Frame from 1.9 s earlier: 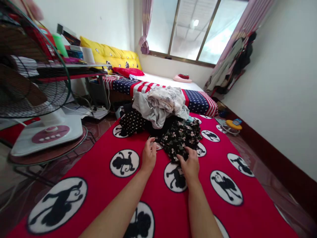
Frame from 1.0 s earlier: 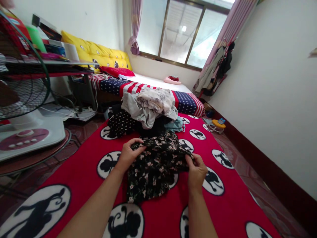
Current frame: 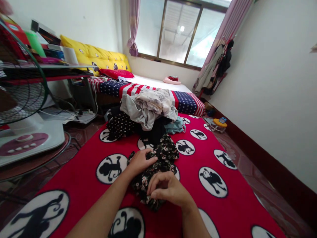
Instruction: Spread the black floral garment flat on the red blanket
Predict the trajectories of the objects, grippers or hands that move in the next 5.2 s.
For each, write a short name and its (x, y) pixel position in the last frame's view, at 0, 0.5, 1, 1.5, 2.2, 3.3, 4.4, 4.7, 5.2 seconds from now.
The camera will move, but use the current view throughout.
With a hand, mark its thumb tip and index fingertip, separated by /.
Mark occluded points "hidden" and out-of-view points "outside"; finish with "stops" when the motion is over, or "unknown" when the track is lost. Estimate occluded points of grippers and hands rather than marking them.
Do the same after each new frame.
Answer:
black floral garment: (156, 165) (139, 164) (137, 167) (148, 164) (147, 166) (161, 154) (174, 169) (163, 175) (170, 175)
left hand: (157, 158)/(154, 153) (106, 139)/(89, 130) (112, 141)/(98, 130) (104, 141)/(93, 133) (146, 153)/(149, 152) (151, 175)/(158, 160) (162, 187)/(165, 189) (156, 161)/(153, 148) (168, 206)/(171, 199)
right hand: (150, 197)/(151, 196) (204, 160)/(209, 158) (152, 181)/(155, 171) (191, 158)/(189, 156) (165, 184)/(166, 161) (170, 171)/(166, 155) (202, 160)/(206, 155) (176, 160)/(190, 147) (178, 160)/(194, 147)

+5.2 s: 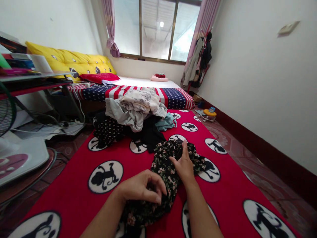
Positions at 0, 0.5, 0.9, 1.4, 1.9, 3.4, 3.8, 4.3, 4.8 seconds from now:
black floral garment: (164, 172) (164, 176) (161, 170) (161, 171) (162, 172) (165, 162) (167, 165) (166, 161) (178, 171)
left hand: (163, 202)/(166, 195) (145, 155)/(145, 153) (149, 160)/(150, 151) (155, 168)/(154, 156) (142, 227)/(146, 191) (129, 125)/(126, 117) (134, 183)/(133, 180) (149, 198)/(151, 201) (128, 159)/(126, 157)
right hand: (171, 156)/(185, 140) (202, 150)/(202, 148) (179, 153)/(179, 147) (171, 158)/(171, 154) (192, 174)/(183, 166) unknown

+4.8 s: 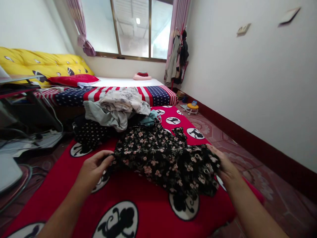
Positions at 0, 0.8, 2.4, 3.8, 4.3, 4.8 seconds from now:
black floral garment: (161, 159) (151, 150) (153, 168) (142, 183) (143, 191) (138, 204)
left hand: (113, 157)/(112, 156) (161, 195)/(163, 175) (107, 180)/(100, 189) (93, 204)/(94, 198) (102, 181)/(107, 174) unknown
right hand: (204, 148)/(205, 147) (174, 174)/(170, 175) (196, 189)/(194, 184) (180, 186)/(174, 173) (194, 202)/(190, 198) (212, 170)/(209, 168)

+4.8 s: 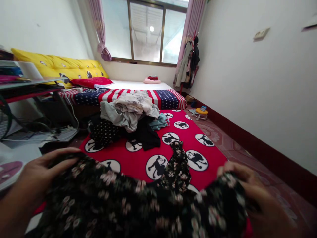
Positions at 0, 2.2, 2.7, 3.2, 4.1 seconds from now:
black floral garment: (146, 205) hidden hidden (141, 160) (147, 176)
right hand: (225, 179)/(221, 178) (119, 104)/(123, 104) (120, 98)/(124, 101) (133, 117)/(137, 113) (186, 154)/(192, 148)

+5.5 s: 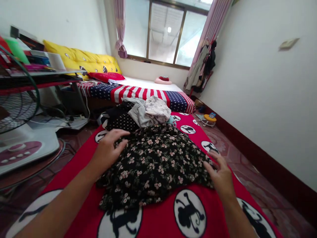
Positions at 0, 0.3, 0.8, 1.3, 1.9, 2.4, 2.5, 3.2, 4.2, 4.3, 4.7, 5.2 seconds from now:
black floral garment: (155, 165) (154, 163) (152, 162) (150, 179) (150, 177) (155, 185) (156, 185) (155, 180) (146, 178) (145, 177) (143, 178) (146, 179)
left hand: (128, 138)/(130, 133) (127, 209)/(132, 191) (121, 195)/(125, 196) (101, 176)/(101, 183) (133, 197)/(140, 196) (130, 158)/(131, 144) (127, 156)/(131, 149) (145, 153)/(149, 152) (130, 151)/(134, 148) (123, 152)/(124, 147) (106, 143)/(106, 143) (120, 151)/(121, 153)
right hand: (205, 160)/(206, 152) (206, 184)/(206, 175) (217, 173)/(216, 172) (210, 204)/(208, 203) (193, 146)/(194, 144) (201, 165)/(202, 163) (199, 166)/(200, 163) (197, 154)/(196, 150) (158, 140)/(162, 135) (158, 143)/(162, 137) (158, 143)/(160, 138) (157, 143)/(156, 140)

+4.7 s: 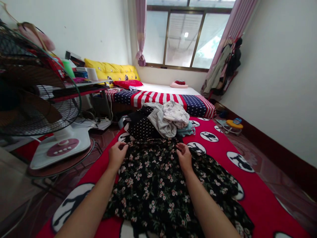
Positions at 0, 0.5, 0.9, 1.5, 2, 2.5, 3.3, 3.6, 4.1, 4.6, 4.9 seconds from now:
black floral garment: (161, 185) (164, 187) (164, 190) (166, 191) (168, 190) (168, 189) (166, 188) (166, 189) (171, 187) (176, 190) (181, 189)
left hand: (128, 145)/(127, 145) (139, 155)/(140, 156) (138, 153)/(137, 153) (150, 157)/(151, 152) (152, 162)/(152, 151) (152, 162)/(152, 151) (152, 162)/(152, 151) (152, 162)/(152, 151) (153, 163)/(152, 152) (126, 226)/(134, 219) (106, 211)/(117, 193)
right hand: (177, 150)/(179, 145) (176, 150)/(175, 147) (176, 150)/(174, 149) (173, 152)/(170, 147) (185, 155)/(182, 151) (220, 163)/(222, 166) (226, 170)/(234, 186) (227, 184)/(236, 194) (223, 205)/(221, 203) outside/(162, 223) (155, 237)/(144, 229)

